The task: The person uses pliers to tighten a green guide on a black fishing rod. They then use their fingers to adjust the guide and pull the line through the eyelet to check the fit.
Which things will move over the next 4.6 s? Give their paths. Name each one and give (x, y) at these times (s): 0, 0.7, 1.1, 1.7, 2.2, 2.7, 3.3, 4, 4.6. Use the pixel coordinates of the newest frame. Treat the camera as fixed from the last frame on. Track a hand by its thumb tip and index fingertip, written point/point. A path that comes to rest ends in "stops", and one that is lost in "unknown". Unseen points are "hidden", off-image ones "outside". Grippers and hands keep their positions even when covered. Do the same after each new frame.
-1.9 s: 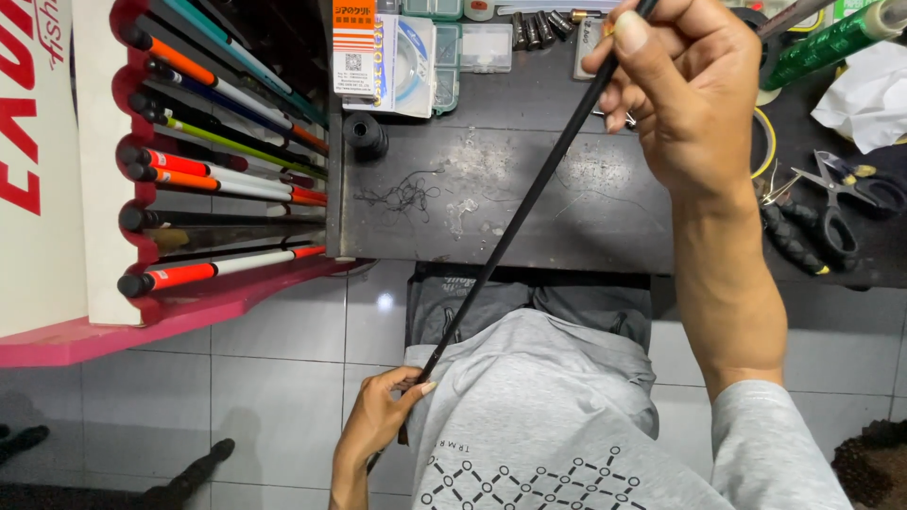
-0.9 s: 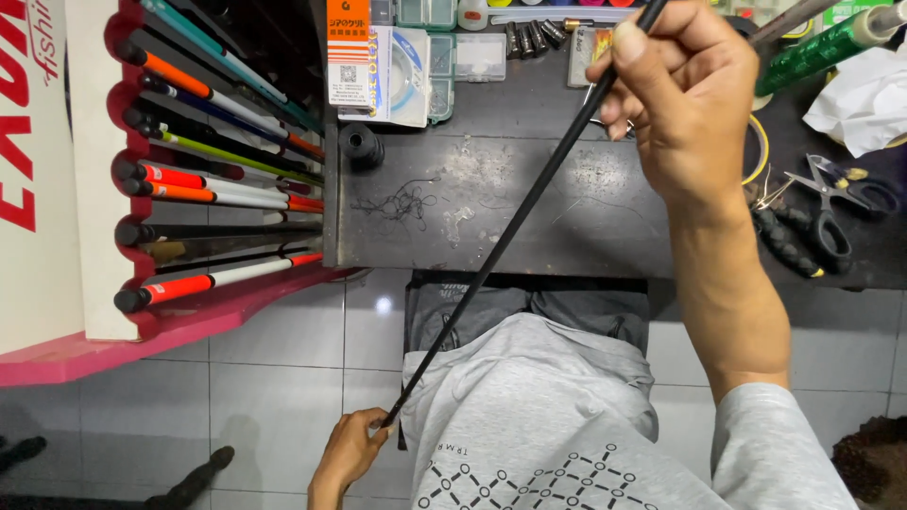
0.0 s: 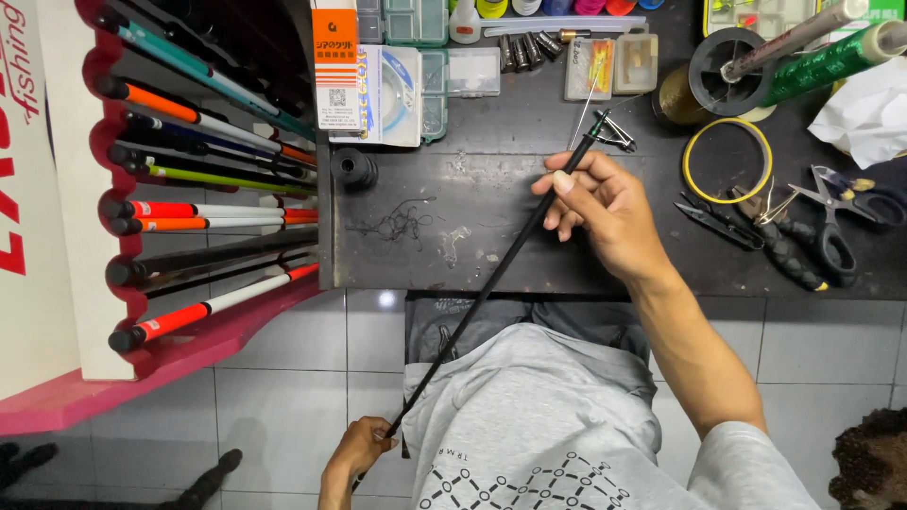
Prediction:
thin black line: (397, 224) (397, 224) (397, 224) (397, 224) (388, 226) (434, 237) (503, 244) (555, 235) (595, 248)
left hand: (397, 441)/(391, 443) (368, 358)/(372, 354) (382, 275)/(380, 264) (407, 221)/(384, 194) (375, 238)/(356, 215) (430, 255)/(407, 215) (484, 257)/(473, 211) (473, 239)/(476, 205) (451, 271)/(462, 269)
right hand: (558, 180)/(550, 168) (625, 203)/(620, 186) (681, 206)/(669, 208) (666, 217)/(654, 220) (668, 220)/(656, 223) (563, 254)/(555, 243) (521, 268)/(517, 279) (658, 226)/(635, 241) (791, 237)/(770, 244)

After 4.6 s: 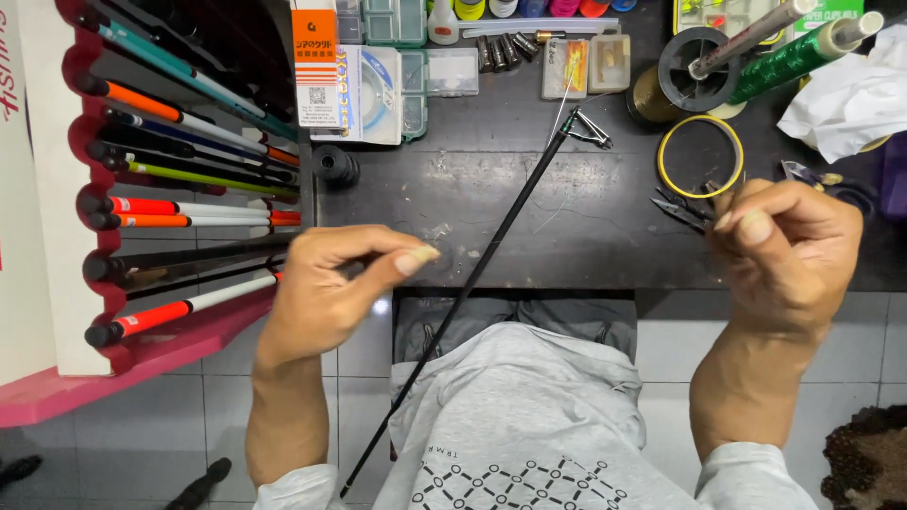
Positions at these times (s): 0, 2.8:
thin black line: (567, 238) (617, 273)
left hand: (420, 257)/(432, 256) (590, 276)/(587, 272)
right hand: (746, 220)/(731, 229) (694, 291)/(667, 241)

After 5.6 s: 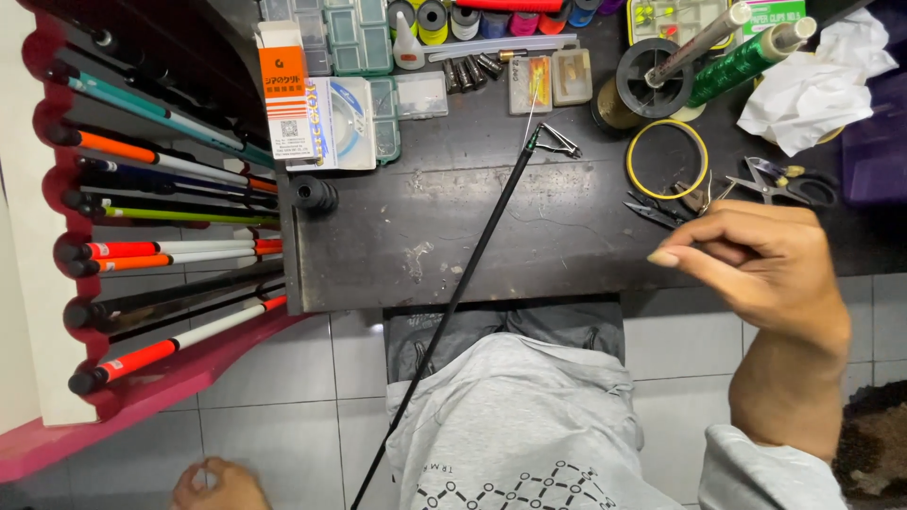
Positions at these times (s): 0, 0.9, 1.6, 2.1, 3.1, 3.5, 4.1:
thin black line: (624, 273) (524, 247) (578, 231) (561, 245) (543, 251) (545, 246) (565, 251)
left hand: (203, 463)/(199, 463) (401, 272)/(413, 265) (192, 379)/(202, 378) (268, 376)/(238, 360) (501, 247)/(489, 294) (501, 245)/(508, 270) (541, 257)/(547, 280)
right hand: (657, 250)/(664, 245) (624, 225)/(631, 224) (653, 199)/(664, 197) (585, 242)/(595, 235) (577, 244)/(588, 247) stops

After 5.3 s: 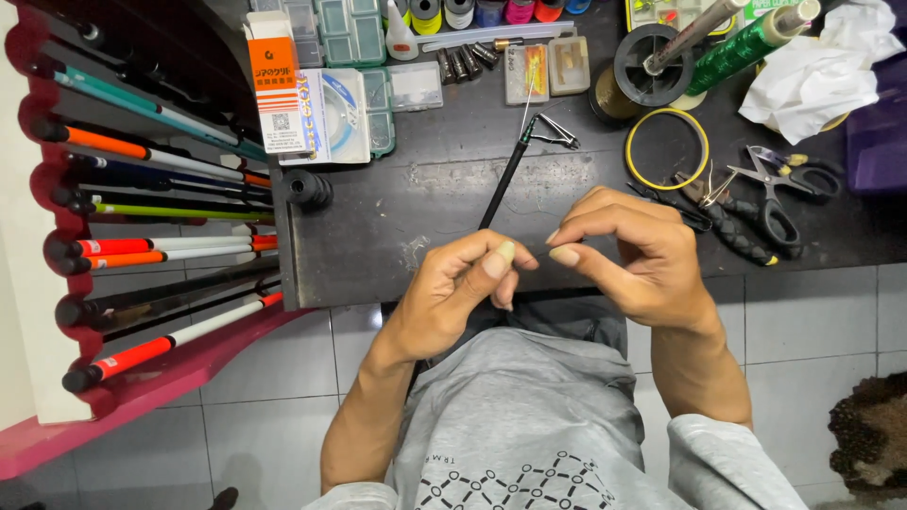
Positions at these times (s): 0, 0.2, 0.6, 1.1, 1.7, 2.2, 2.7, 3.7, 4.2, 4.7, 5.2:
thin black line: (539, 251) (548, 251) (559, 253) (551, 253) (549, 258) (563, 259) (560, 258) (600, 253) (553, 222) (547, 215) (561, 247)
left hand: (504, 251)/(532, 266) (534, 254)/(555, 261) (528, 249)/(548, 257) (518, 254)/(538, 261) (516, 252)/(534, 265) (547, 263)/(550, 250) (548, 265)/(548, 265) (455, 262)/(449, 274) (453, 215)/(442, 231) (446, 195)/(437, 210) (522, 217)/(509, 229)
right hand: (555, 250)/(555, 243) (555, 250)/(555, 243) (650, 248)/(570, 224) (590, 252)/(562, 248) (569, 259)/(562, 271) (567, 258)/(561, 275) (570, 261)/(565, 273) (887, 259)/(844, 277) (890, 308)/(876, 358) (843, 370)/(849, 395) (791, 240)/(778, 235)

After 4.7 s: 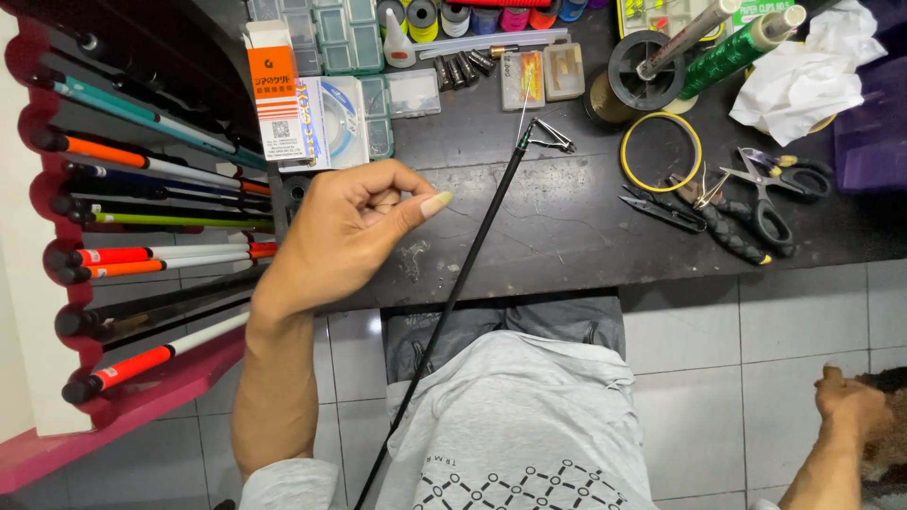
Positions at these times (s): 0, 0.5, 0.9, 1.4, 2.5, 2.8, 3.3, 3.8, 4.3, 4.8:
thin black line: (539, 217) (553, 248) (542, 230) (561, 218) (560, 232) (547, 222) (541, 225) (552, 242) (529, 219) (569, 223)
left hand: (439, 198)/(431, 214) (514, 219)/(501, 231) (513, 221)/(502, 233) (441, 192)/(430, 209) (540, 234)/(533, 246) (487, 227)/(484, 248) (449, 248)/(442, 225) (515, 263)/(525, 268) (367, 245)/(371, 249) (358, 249)/(351, 232)
right hand: (834, 366)/(841, 391) (776, 238)/(764, 234) (576, 230)/(561, 241) (842, 253)/(826, 272) (576, 238)/(548, 239) (620, 205)/(609, 227) (591, 209)/(588, 232) (585, 225)/(584, 247) (734, 171)/(720, 192) (802, 181)/(789, 197)

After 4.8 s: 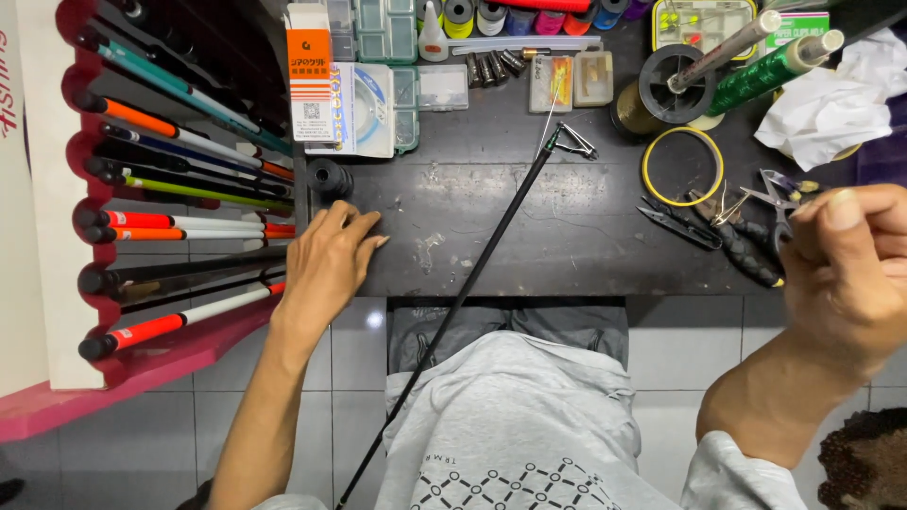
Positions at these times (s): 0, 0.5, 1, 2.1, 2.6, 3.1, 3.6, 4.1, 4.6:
black fishing rod: (458, 303) (458, 303) (458, 303) (458, 303) (458, 303) (514, 206) (533, 254) (519, 288) (528, 289)
thin black line: (595, 227) (628, 265) (652, 270) (621, 290) (578, 246) (593, 240) (581, 247) (572, 244) (570, 241)
left hand: (381, 235)/(376, 217) (462, 245)/(424, 198) (577, 310)/(585, 314) (598, 286)/(595, 289) (543, 228)/(536, 231) (549, 187)/(531, 159) (549, 246)/(551, 221) (551, 260)/(537, 223) (557, 257)/(565, 229)
right hand: (841, 202)/(824, 217) (739, 261)/(722, 264) (724, 235)/(712, 244) (643, 286)/(598, 236) (595, 262)/(592, 264) (619, 242)/(619, 240) (594, 254)/(593, 253) (580, 248)/(581, 248) (577, 247)/(577, 244)

